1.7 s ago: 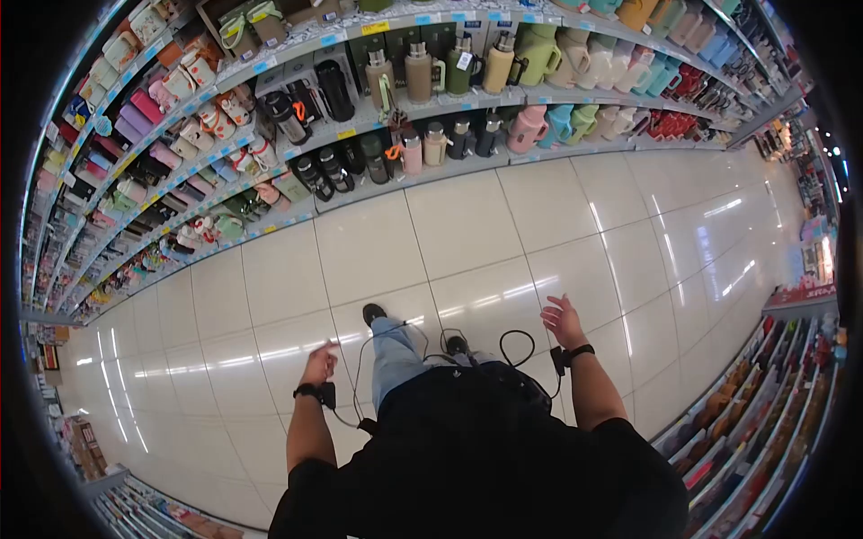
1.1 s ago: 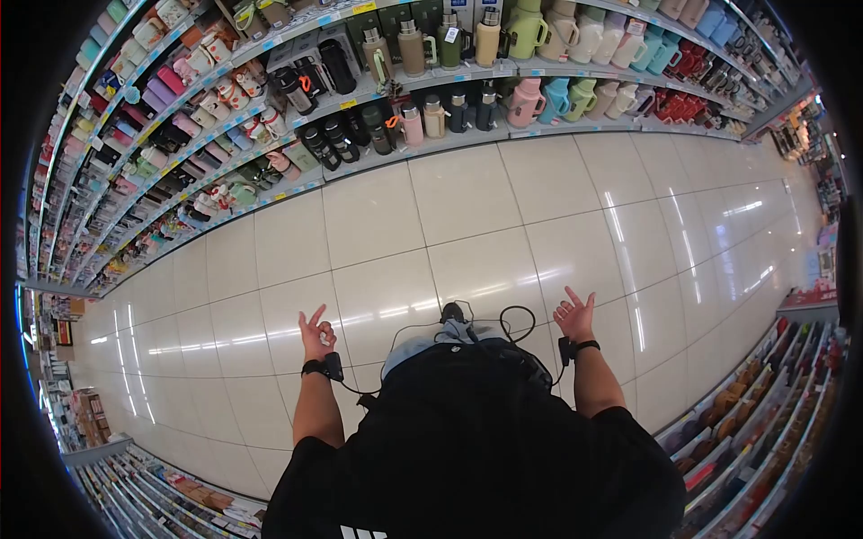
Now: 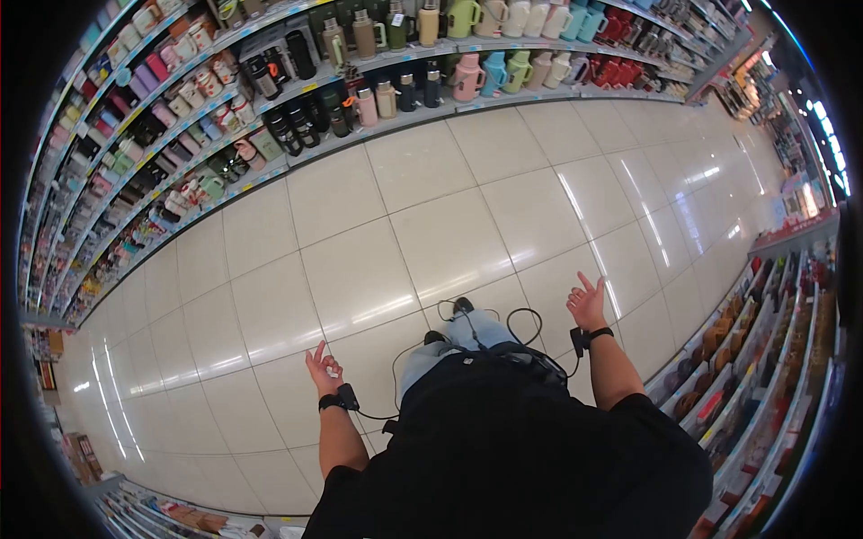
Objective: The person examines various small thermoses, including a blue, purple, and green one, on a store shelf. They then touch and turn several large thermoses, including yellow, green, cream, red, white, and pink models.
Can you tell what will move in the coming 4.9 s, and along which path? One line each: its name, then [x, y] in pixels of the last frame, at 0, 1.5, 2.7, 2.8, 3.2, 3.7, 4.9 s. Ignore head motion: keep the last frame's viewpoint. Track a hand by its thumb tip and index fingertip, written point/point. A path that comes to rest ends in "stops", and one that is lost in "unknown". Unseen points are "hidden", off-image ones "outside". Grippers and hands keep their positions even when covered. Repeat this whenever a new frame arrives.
left hand: [304, 350]/[323, 342] [305, 366]/[323, 355] [404, 293]/[415, 307] [408, 287]/[418, 301] [403, 256]/[411, 267] [417, 174]/[419, 183] [470, 98]/[465, 103]
right hand: [602, 274]/[575, 273] [602, 273]/[577, 274] [585, 271]/[579, 281] [581, 274]/[581, 285] [582, 258]/[580, 268] [590, 199]/[587, 206] [599, 145]/[596, 151]

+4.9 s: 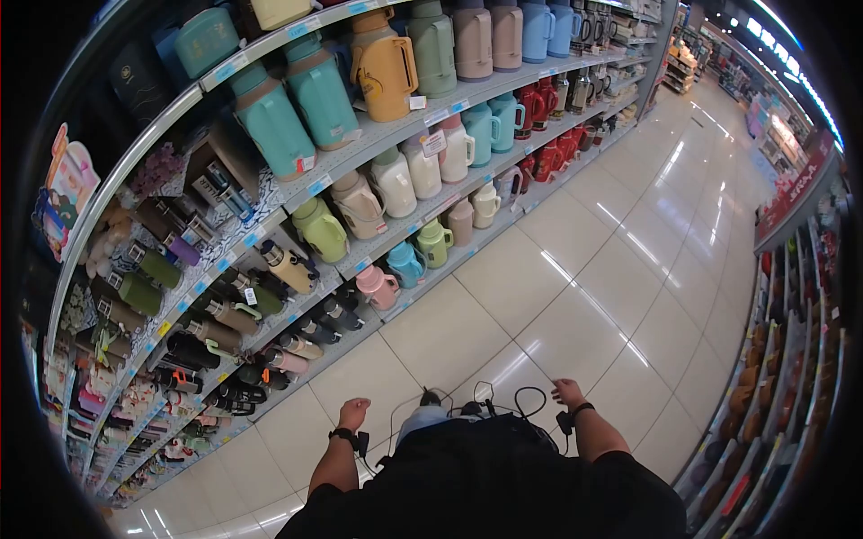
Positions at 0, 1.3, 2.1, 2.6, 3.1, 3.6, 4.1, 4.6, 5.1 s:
left hand: [368, 403]/[367, 404] [396, 182]/[398, 178] [393, 121]/[371, 115] [390, 126]/[365, 117] [390, 126]/[365, 116] [383, 140]/[374, 138] [369, 195]/[366, 196] [478, 42]/[472, 14] unknown
right hand: [554, 381]/[552, 384] [560, 214]/[557, 217] [412, 105]/[406, 95] [416, 113]/[401, 102] [417, 113]/[404, 103] [432, 108]/[424, 102] [513, 86]/[509, 89] [651, 13]/outside [763, 88]/[762, 70]

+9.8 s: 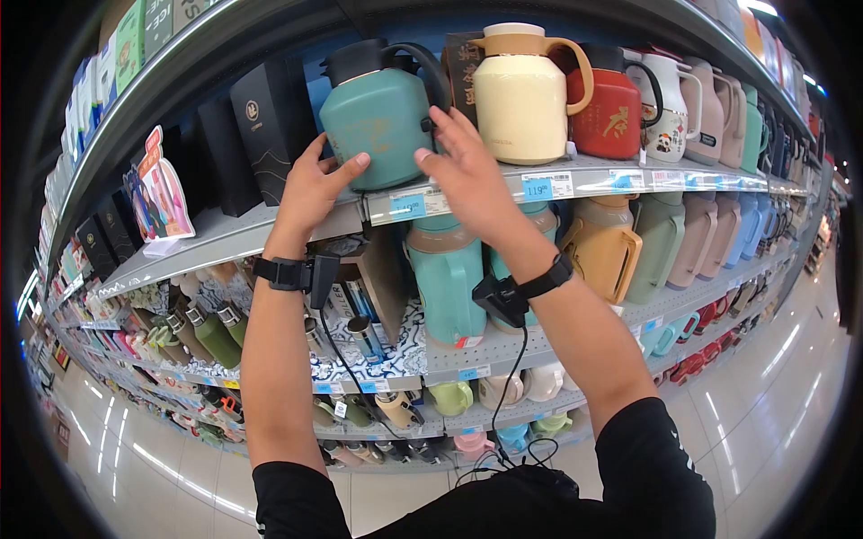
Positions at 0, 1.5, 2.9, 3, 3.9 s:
left hand: [366, 157]/[337, 138] [329, 163]/[316, 133] [311, 119]/[317, 134] [311, 119]/[321, 129] [369, 186]/[349, 173]
right hand: [419, 154]/[438, 113] [337, 261]/[348, 187] [429, 132]/[439, 91] [430, 136]/[439, 86] [414, 141]/[422, 116]

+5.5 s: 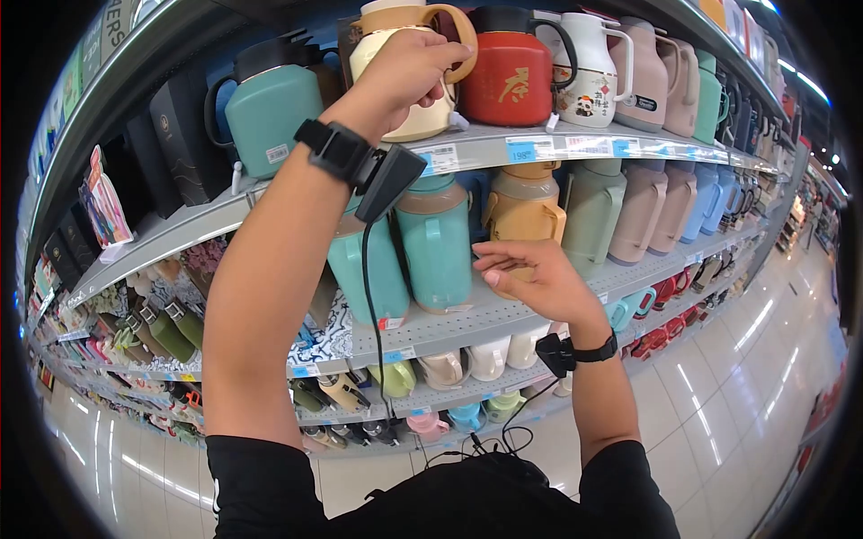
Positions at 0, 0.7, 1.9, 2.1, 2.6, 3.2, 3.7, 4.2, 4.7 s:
cream thermos jug with tan handle: [402, 81] [404, 77] [378, 85] [378, 83] [394, 81] stops
left hand: [469, 50]/[465, 52] [458, 25]/[451, 38] [360, 157]/[322, 124] [376, 164]/[335, 120] [379, 144]/[357, 109] [377, 140]/[358, 120] [388, 156]/[351, 110] [388, 161]/[351, 112] [318, 334]/[320, 309]
right hand: [487, 279]/[478, 252] [520, 252]/[506, 234] [390, 94]/[400, 74] [392, 94]/[402, 72] [399, 96]/[433, 68] [398, 98]/[441, 65] [394, 110]/[436, 64] [391, 111]/[434, 64] [448, 188]/[465, 148]

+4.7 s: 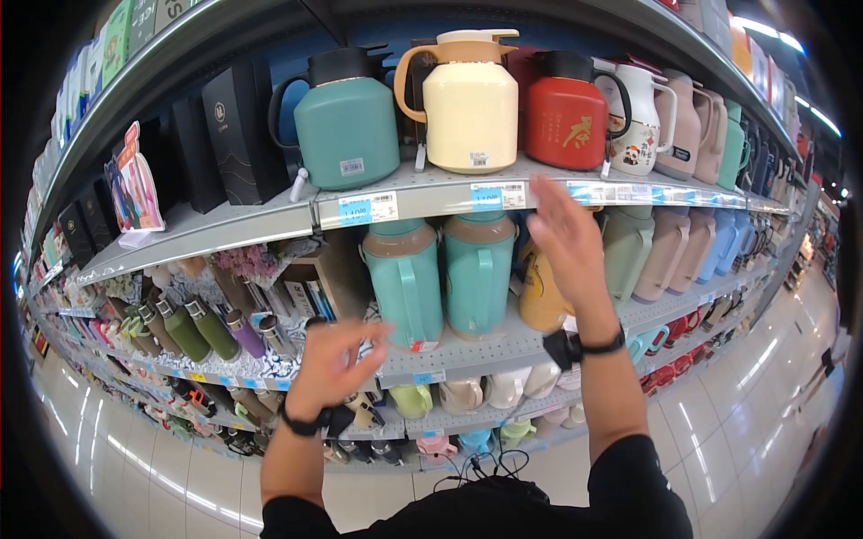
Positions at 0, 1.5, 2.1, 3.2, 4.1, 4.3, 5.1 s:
left hand: [380, 353]/[384, 329] [512, 466]/[505, 463] [596, 406]/[590, 409] [640, 117]/[623, 111] [603, 100]/[590, 115] [596, 98]/[590, 121] [549, 88]/[536, 94]
right hand: [528, 225]/[540, 189] [622, 491]/[631, 470] [665, 467]/[667, 450] [697, 328]/[693, 315] [676, 322]/[669, 312] [673, 306]/[666, 295] [621, 162]/[615, 128]

